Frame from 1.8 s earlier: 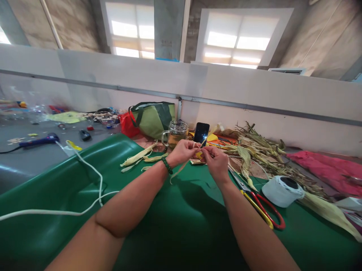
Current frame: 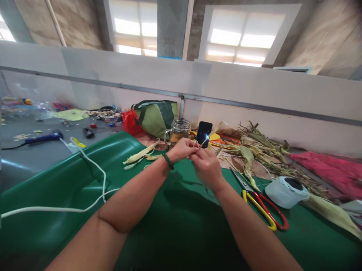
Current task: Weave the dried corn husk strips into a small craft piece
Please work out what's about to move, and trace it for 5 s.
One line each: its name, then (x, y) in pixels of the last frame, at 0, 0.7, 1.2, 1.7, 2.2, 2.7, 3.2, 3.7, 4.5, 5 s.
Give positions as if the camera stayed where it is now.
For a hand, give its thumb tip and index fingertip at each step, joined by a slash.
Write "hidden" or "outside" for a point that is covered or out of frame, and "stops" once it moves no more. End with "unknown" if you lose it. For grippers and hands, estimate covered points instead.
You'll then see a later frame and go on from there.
left hand: (202, 152)/(201, 151) (206, 153)/(203, 154) (204, 153)/(200, 152) (196, 147)/(197, 145) (199, 150)/(199, 150) (203, 148)/(198, 151) (203, 153)/(197, 158) (195, 150)/(196, 152) (196, 152)/(193, 156) (198, 152)/(197, 157)
right hand: (194, 157)/(189, 159) (201, 148)/(203, 152) (205, 145)/(205, 155) (202, 153)/(195, 151) (203, 148)/(199, 150) (199, 152)/(202, 162) (214, 142)/(212, 147) (202, 153)/(201, 157) (203, 152)/(204, 161) (202, 151)/(200, 155)

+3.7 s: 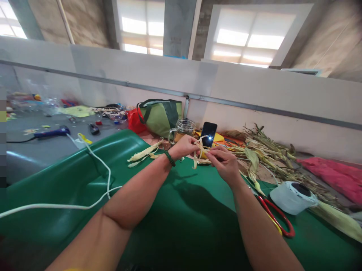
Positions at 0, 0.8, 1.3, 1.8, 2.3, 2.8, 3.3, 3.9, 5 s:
woven corn husk strips: (202, 150) (206, 151) (205, 150) (206, 149) (207, 152) (215, 160) (208, 154) (208, 150) (199, 143)
left hand: (200, 150)/(200, 153) (200, 152)/(197, 156) (203, 153)/(201, 158) (205, 153)/(201, 158) (206, 156)/(205, 160) (206, 172)/(204, 176) (209, 164)/(208, 167) (215, 158)/(208, 160) (207, 140)/(201, 144)
right hand: (207, 154)/(205, 157) (208, 152)/(208, 162) (207, 152)/(204, 156) (208, 150)/(207, 151) (207, 152)/(206, 150) (219, 149)/(220, 149) (210, 151)/(211, 157) (214, 151)/(216, 159) (194, 166)/(202, 175)

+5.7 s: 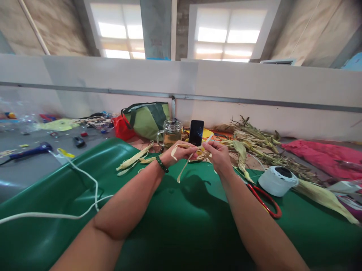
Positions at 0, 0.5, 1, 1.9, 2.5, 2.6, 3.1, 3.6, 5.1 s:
woven corn husk strips: (199, 149) (199, 149) (198, 148) (197, 152) (195, 150) (197, 150) (194, 150) (198, 152) (193, 145)
left hand: (201, 150)/(198, 155) (202, 147)/(194, 149) (199, 147)/(192, 149) (196, 157)/(196, 155) (197, 154)/(197, 154) (195, 155)/(196, 154) (197, 156)/(194, 158) unknown
right hand: (201, 143)/(204, 149) (193, 151)/(195, 152) (196, 151)/(200, 154) (195, 146)/(197, 153) (195, 152)/(199, 145) (197, 151)/(201, 145) (195, 153)/(197, 147) (198, 148)/(202, 153) (189, 153)/(191, 159)

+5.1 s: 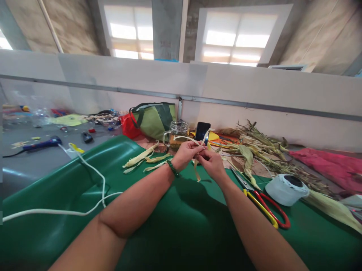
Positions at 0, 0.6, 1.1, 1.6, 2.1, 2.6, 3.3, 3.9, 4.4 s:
woven corn husk strips: (200, 147) (200, 146) (199, 146) (203, 147) (209, 153) (210, 153) (209, 157) (208, 155) (204, 150)
left hand: (208, 147)/(203, 147) (203, 138)/(202, 144) (204, 140)/(202, 147) (209, 149)/(204, 150) (211, 160)/(211, 158) (213, 157)/(209, 163) (211, 162)/(211, 162) (213, 156)/(209, 160) (210, 150)/(205, 152)
right hand: (195, 154)/(198, 161) (200, 155)/(203, 164) (196, 155)/(200, 164) (202, 149)/(204, 156) (212, 144)/(216, 157) (208, 149)/(212, 157) (209, 154)/(211, 154) (210, 153)/(212, 154) (201, 156)/(203, 162)

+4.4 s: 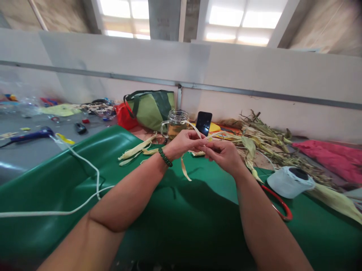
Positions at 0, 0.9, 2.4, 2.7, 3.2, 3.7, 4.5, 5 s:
woven corn husk strips: (205, 142) (204, 142) (198, 143) (200, 143) (202, 144) (201, 142) (192, 138) (197, 136)
left hand: (211, 142)/(205, 143) (208, 141)/(202, 145) (202, 143)/(198, 146) (206, 145)/(199, 149) (206, 138)/(203, 145) (205, 142)/(199, 146) (195, 148)/(196, 150) (195, 136)/(192, 146)
right hand: (201, 148)/(203, 154) (205, 147)/(212, 157) (249, 130)/(253, 131) (204, 145)/(203, 145) (211, 142)/(211, 149) (206, 142)/(209, 146) (201, 148)/(186, 140) (207, 141)/(204, 138)

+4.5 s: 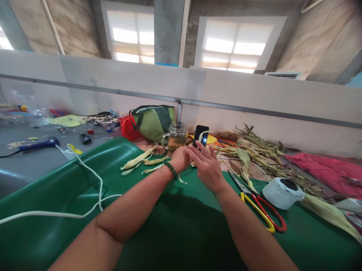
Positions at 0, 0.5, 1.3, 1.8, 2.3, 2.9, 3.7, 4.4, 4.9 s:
woven corn husk strips: (191, 149) (196, 148) (199, 149) (198, 149) (199, 151) (204, 152) (202, 148) (202, 149) (206, 152)
left hand: (194, 159)/(195, 161) (193, 148)/(192, 156) (206, 146)/(201, 153) (202, 148)/(200, 149) (203, 154)/(201, 152) (209, 155)/(205, 156) (203, 148)/(199, 148) (204, 150)/(196, 154) (205, 155)/(199, 159)
right hand: (200, 159)/(186, 151) (205, 153)/(202, 150) (200, 151)/(201, 154) (197, 155)/(200, 160) (192, 159)/(188, 161) (210, 150)/(211, 153) (204, 151)/(201, 154) (201, 154)/(198, 159) (218, 143)/(218, 145)

